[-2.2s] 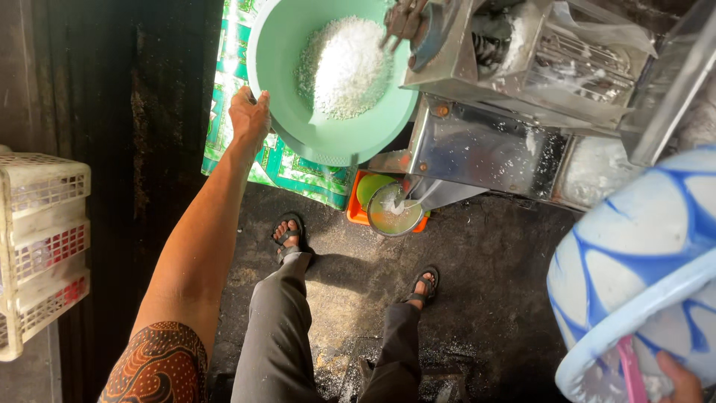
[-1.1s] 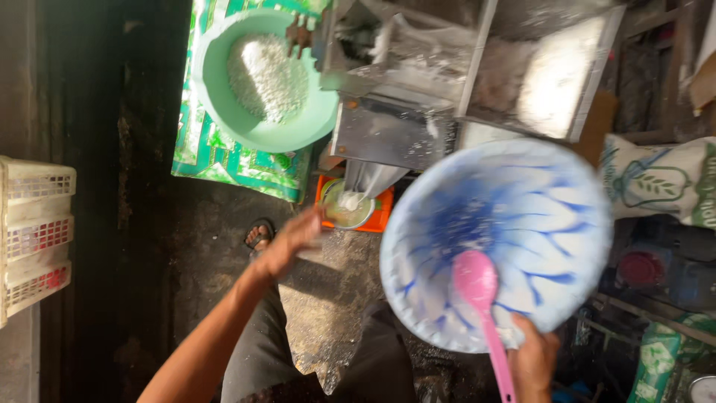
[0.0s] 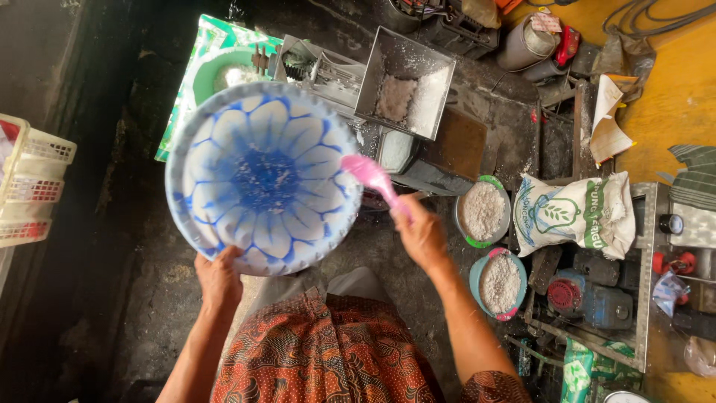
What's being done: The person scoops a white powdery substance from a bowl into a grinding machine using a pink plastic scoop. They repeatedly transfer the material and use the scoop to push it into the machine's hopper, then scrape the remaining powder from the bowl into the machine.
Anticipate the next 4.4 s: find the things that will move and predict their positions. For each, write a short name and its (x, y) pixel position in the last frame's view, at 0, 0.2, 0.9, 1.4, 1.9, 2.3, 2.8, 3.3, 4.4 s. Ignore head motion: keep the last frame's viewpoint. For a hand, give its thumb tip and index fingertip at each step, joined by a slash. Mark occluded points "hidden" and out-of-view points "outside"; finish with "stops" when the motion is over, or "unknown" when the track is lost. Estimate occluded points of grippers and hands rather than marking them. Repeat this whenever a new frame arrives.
blue and white floral bowl: (264, 178) (222, 186) (254, 219) (231, 211) (215, 232) (217, 235) (216, 238) (218, 233) (213, 247)
pink plastic scoop: (374, 180) (425, 117) (417, 79) (397, 101) (402, 86) (402, 92) (409, 106) (426, 94) (402, 88)
left hand: (246, 250)/(234, 240) (216, 256)/(199, 249) (277, 282)/(254, 286) (257, 280)/(232, 281) (247, 295)/(219, 301) (249, 296)/(224, 300) (248, 300)/(224, 306) (250, 297)/(226, 308) (245, 307)/(220, 319)
right hand: (398, 212)/(396, 206) (448, 149)/(444, 145) (446, 90)/(445, 93) (417, 101)/(428, 121) (419, 88)/(429, 110) (418, 90)/(430, 115) (435, 104)/(445, 124) (458, 100)/(445, 105) (420, 91)/(435, 106)

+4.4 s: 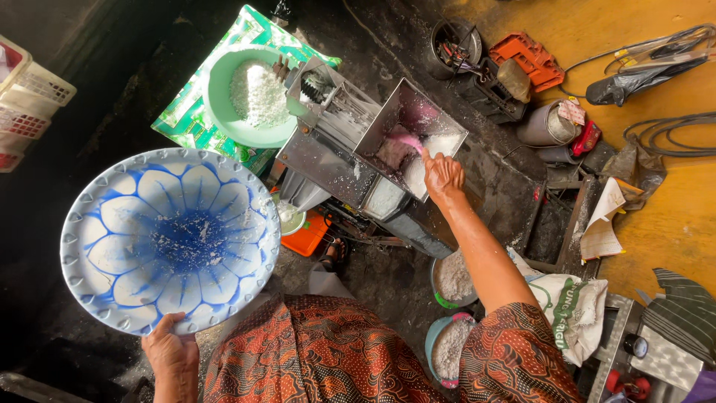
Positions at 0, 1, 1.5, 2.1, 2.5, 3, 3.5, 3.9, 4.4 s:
blue and white floral bowl: (170, 241) (177, 245) (178, 244) (163, 242) (126, 240) (97, 300) (161, 367) (178, 346) (182, 337)
pink plastic scoop: (411, 142) (403, 155) (409, 150) (443, 191) (449, 246) (441, 205) (440, 203) (438, 198) (435, 196)
left hand: (180, 313)/(150, 317) (184, 315)/(157, 310) (185, 316)/(161, 320) (171, 309)/(151, 307) (125, 311)/(101, 303) (121, 372)/(105, 383) outside outside outside/(197, 401)
right hand: (426, 151)/(437, 169) (420, 156)/(427, 179) (428, 155)/(438, 172) (433, 218)/(435, 213) (423, 260)/(422, 259) (429, 226)/(441, 230) (431, 221)/(446, 222) (431, 220)/(439, 219) (430, 217)/(442, 209)

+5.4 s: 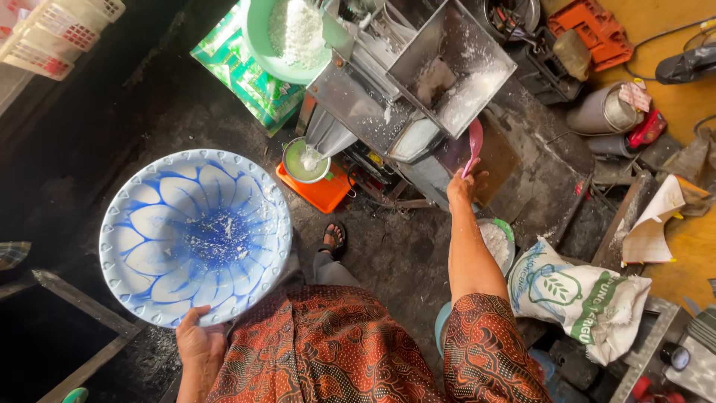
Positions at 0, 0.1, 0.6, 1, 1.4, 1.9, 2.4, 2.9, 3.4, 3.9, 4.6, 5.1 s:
blue and white floral bowl: (196, 237) (194, 235) (192, 233) (178, 225) (180, 167) (199, 88) (223, 102) (237, 116) (212, 121) (202, 131) stops
pink plastic scoop: (474, 146) (475, 142) (476, 144) (445, 173) (430, 234) (449, 226) (473, 175) stops
left hand: (212, 306)/(200, 299) (213, 305)/(200, 299) (213, 303)/(204, 299) (209, 295)/(188, 282) (197, 241)/(186, 233) (182, 159)/(162, 138) (227, 176)/(206, 158) (241, 192)/(225, 182) (222, 194)/(203, 190) (214, 204)/(200, 200) stops
right hand: (466, 165)/(479, 160) (467, 165)/(481, 157) (465, 166)/(483, 162) (450, 192)/(464, 174) (419, 251)/(417, 242) (416, 225)/(413, 229) (451, 171)/(437, 178) (455, 168)/(439, 175) stops

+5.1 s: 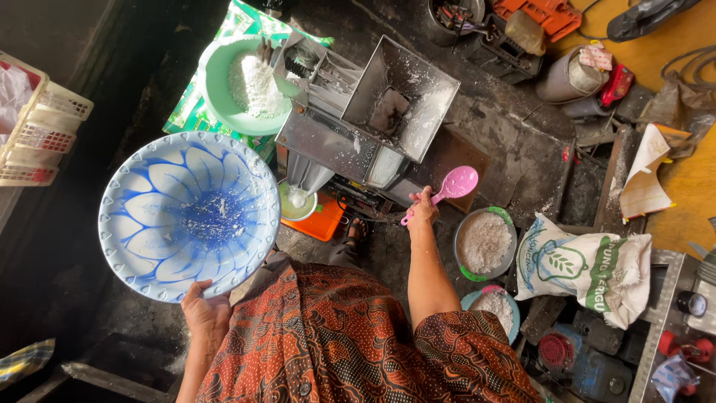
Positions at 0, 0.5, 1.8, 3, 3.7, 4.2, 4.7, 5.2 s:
blue and white floral bowl: (189, 216) (188, 217) (192, 216) (191, 223) (199, 224) (187, 239) (160, 254) (138, 240)
pink plastic scoop: (453, 186) (453, 186) (452, 185) (453, 184) (467, 168) (414, 89) (397, 113) (413, 113)
left hand: (214, 280)/(201, 280) (212, 282)/(202, 282) (215, 280)/(202, 275) (216, 287)/(198, 283) (225, 287)/(204, 285) (221, 299)/(204, 294) (200, 309)/(192, 309) (162, 305)/(152, 296)
right hand: (430, 183)/(418, 192) (430, 183)/(419, 193) (430, 183)/(418, 193) (431, 183)/(419, 193) (458, 194)/(453, 189) (430, 105)/(435, 101) (423, 121)/(426, 137) (424, 152)/(419, 139)

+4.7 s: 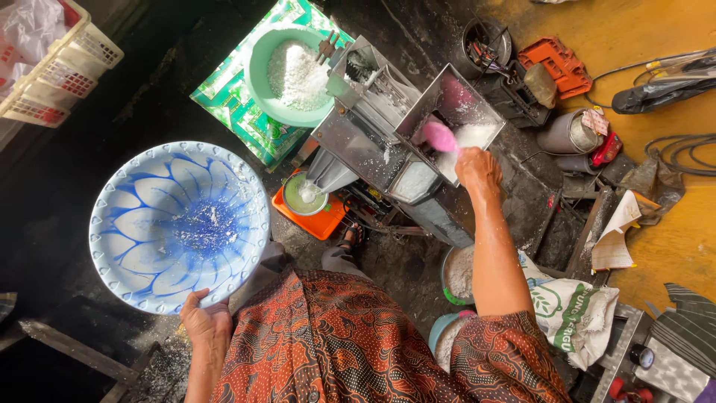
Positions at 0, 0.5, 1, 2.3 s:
blue and white floral bowl: (179, 227) (158, 209) (162, 181) (36, 76)
pink plastic scoop: (442, 139) (463, 144) (355, 254) (196, 190)
left hand: (210, 291)/(199, 289) (172, 280)/(160, 268) (145, 250)/(134, 228) outside
right hand: (465, 153)/(463, 167) (465, 182)/(462, 169) (354, 282)/(357, 272) (177, 222)/(188, 213)

